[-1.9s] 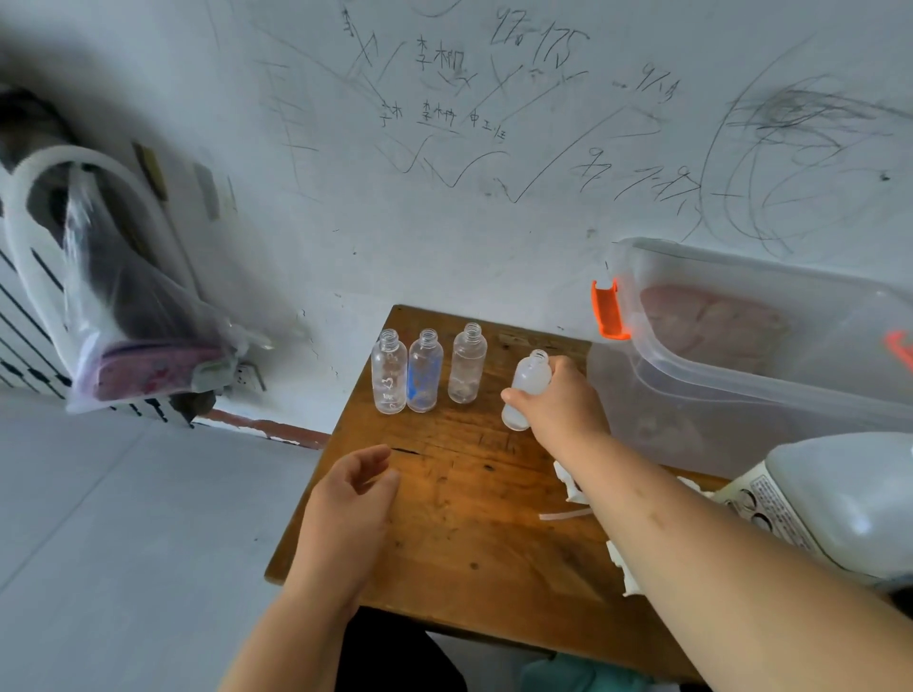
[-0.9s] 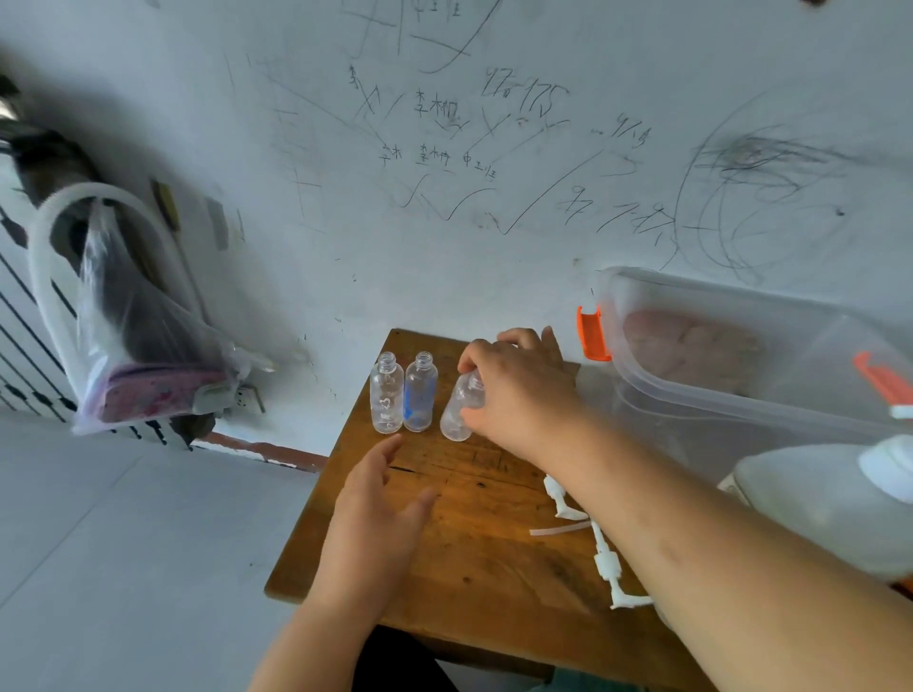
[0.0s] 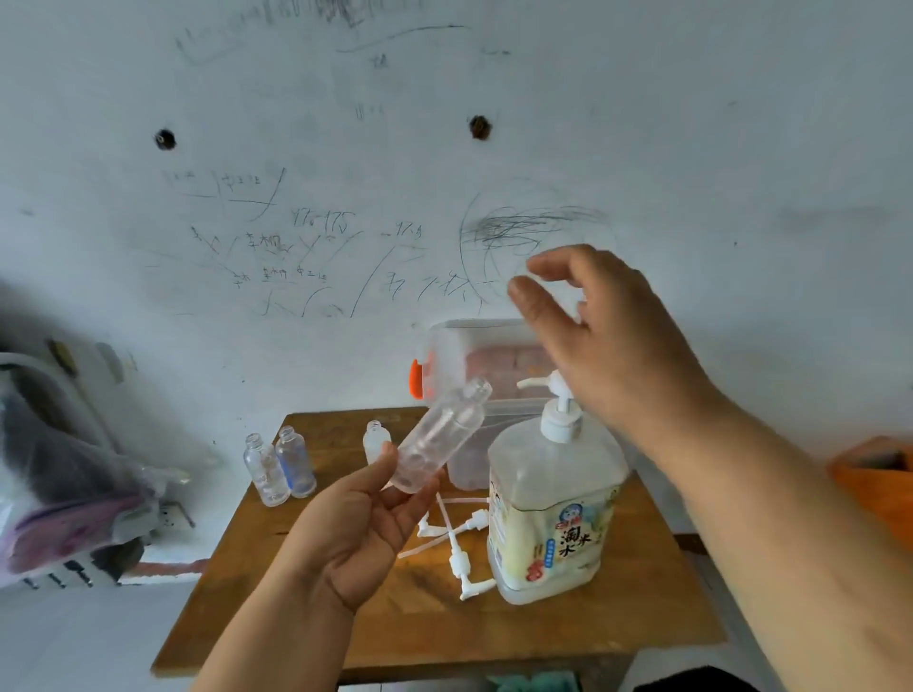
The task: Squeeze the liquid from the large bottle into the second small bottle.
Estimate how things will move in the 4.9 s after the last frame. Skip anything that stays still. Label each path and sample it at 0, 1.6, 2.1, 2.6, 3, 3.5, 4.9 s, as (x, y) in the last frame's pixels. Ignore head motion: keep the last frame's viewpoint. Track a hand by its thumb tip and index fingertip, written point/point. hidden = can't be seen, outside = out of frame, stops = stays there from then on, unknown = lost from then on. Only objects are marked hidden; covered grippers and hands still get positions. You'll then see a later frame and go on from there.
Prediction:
small clear plastic bottle: (441, 435) (482, 439) (482, 432) (480, 435) (479, 425) (479, 424) (478, 437)
left hand: (403, 449)/(424, 452) (440, 445)/(455, 452) (438, 437)/(456, 443) (439, 439)/(455, 445) (437, 429)/(452, 434) (437, 427)/(450, 433) (440, 435)/(453, 443)
right hand: (512, 279)/(523, 257) (527, 347)/(528, 330) (549, 323)/(538, 299) (531, 321)/(545, 334) (560, 342)/(539, 303) (523, 318)/(543, 315) unknown

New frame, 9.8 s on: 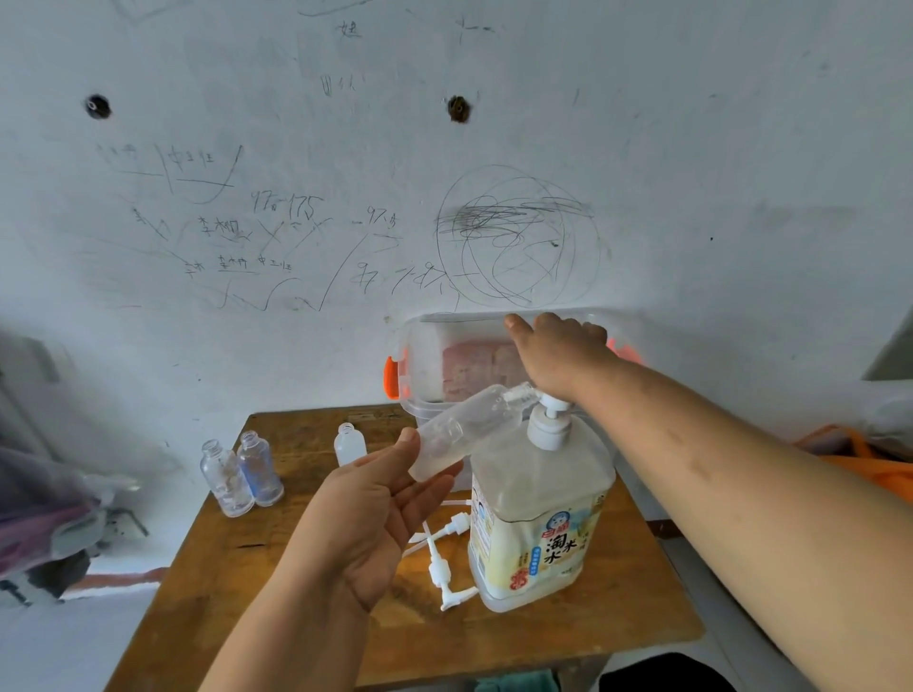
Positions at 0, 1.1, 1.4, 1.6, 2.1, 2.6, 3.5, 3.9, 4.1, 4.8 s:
right hand: (538, 342)/(521, 303) (537, 355)/(522, 323) (509, 320)/(515, 316) (516, 328)/(523, 323) (529, 362)/(509, 321) (536, 347)/(509, 305) (536, 341)/(516, 297) (517, 339)/(527, 340) (528, 311)/(533, 292) (514, 335)/(531, 333)

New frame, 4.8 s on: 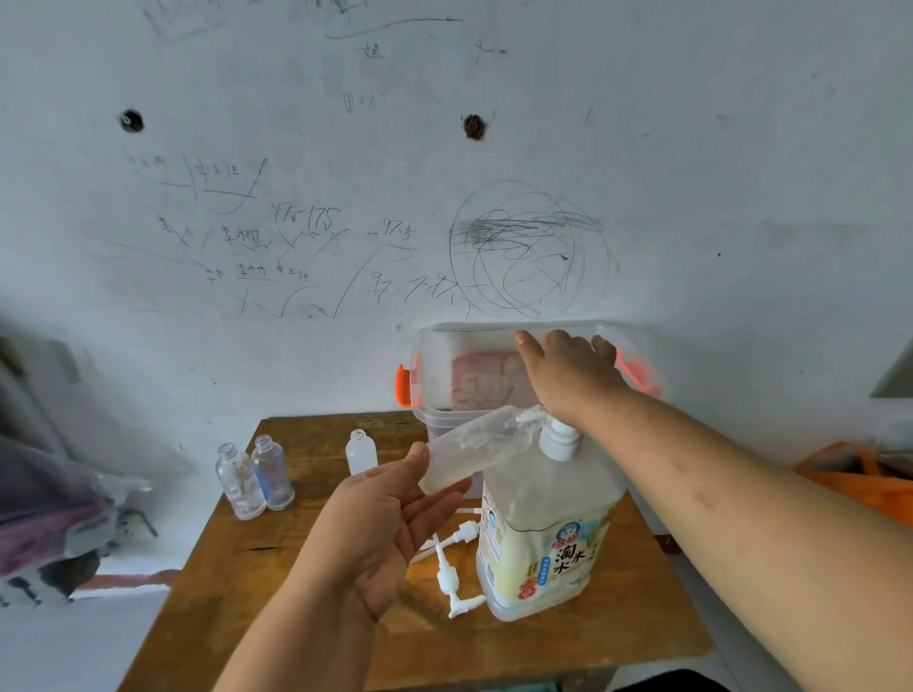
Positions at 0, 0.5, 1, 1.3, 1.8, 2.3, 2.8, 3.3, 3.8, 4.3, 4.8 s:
right hand: (526, 346)/(542, 345) (550, 357)/(530, 313) (540, 343)/(532, 318) (543, 357)/(521, 315) (537, 356)/(534, 311) (547, 358)/(527, 319) (539, 333)/(532, 318) (543, 363)/(525, 327) (531, 336)/(523, 324) (547, 372)/(524, 340) (536, 349)/(516, 327)

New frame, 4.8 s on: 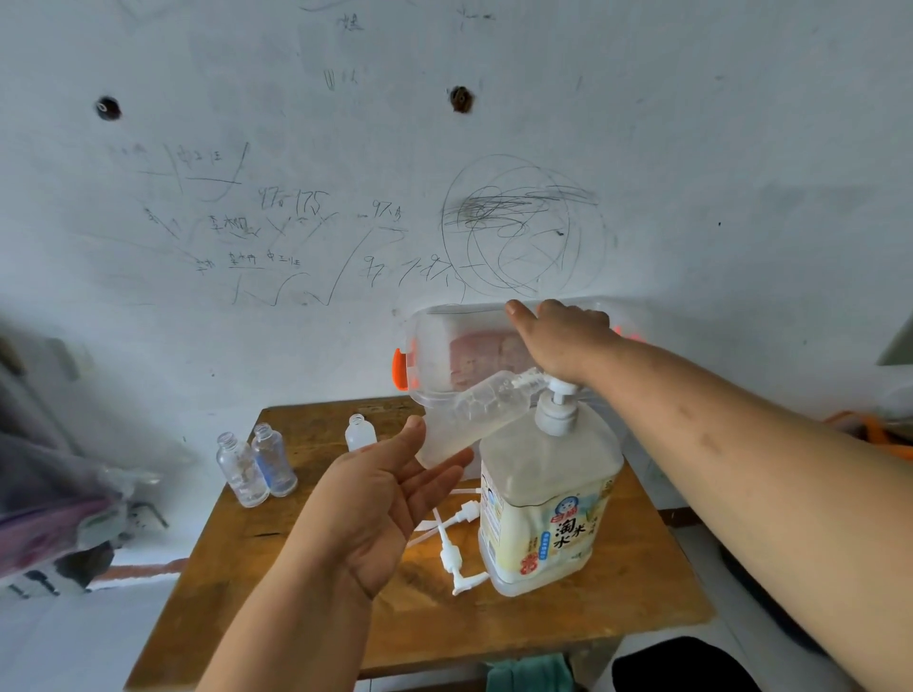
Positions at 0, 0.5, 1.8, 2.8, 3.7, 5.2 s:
small clear plastic bottle: (471, 418) (471, 431) (472, 418) (468, 416) (479, 438) (471, 431)
left hand: (430, 423)/(441, 430) (434, 435)/(445, 447) (430, 423)/(444, 433) (431, 437)/(442, 420) (445, 457)/(475, 460) (430, 444)/(446, 453)
right hand: (530, 326)/(510, 305) (535, 349)/(511, 304) (539, 328)/(522, 288) (530, 314)/(522, 305) (527, 319)/(519, 306) (532, 335)/(526, 303)

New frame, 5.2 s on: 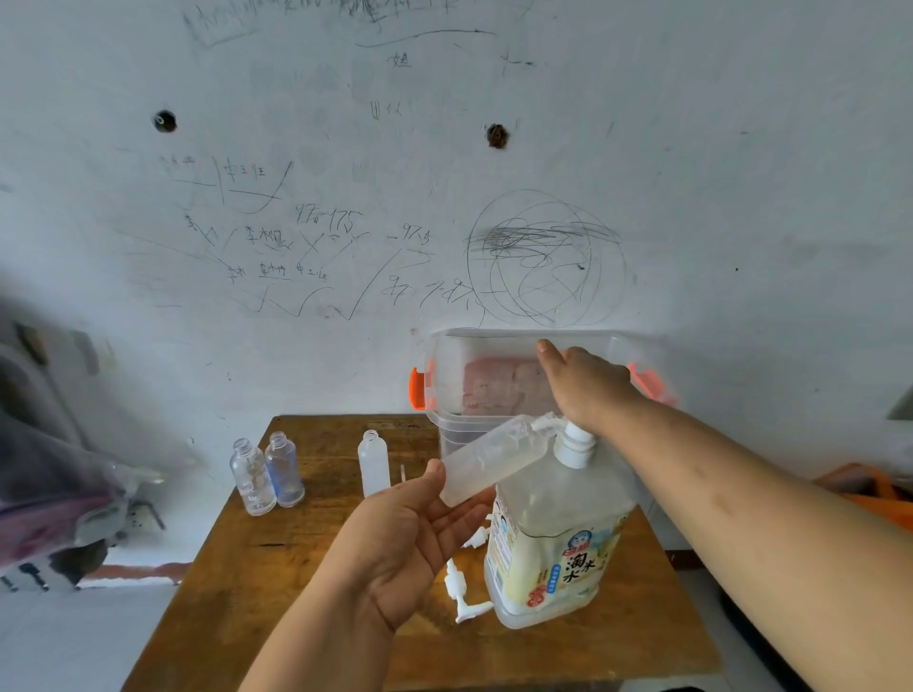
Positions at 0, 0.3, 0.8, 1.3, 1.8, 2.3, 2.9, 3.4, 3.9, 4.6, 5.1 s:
small clear plastic bottle: (492, 457) (494, 446) (493, 457) (494, 446) (495, 453) (494, 447) (495, 443) (493, 458) (488, 452) (409, 445) (349, 501)
left hand: (451, 466)/(465, 477) (454, 457)/(470, 464) (454, 467)/(466, 475) (453, 454)/(469, 462) (455, 461)/(468, 471) (454, 455)/(468, 463) (455, 452)/(468, 462) (455, 467)/(468, 476) (448, 470)/(463, 476) (375, 473)/(411, 476) (316, 524)/(361, 528)
right hand: (554, 366)/(548, 333) (551, 346)/(544, 330) (554, 372)/(542, 341) (554, 350)/(542, 326) (551, 360)/(544, 334) (556, 364)/(543, 328) (553, 347)/(542, 328) (550, 354)/(558, 361) (579, 296)/(574, 328) (442, 422)/(467, 379) (315, 506)/(346, 469)

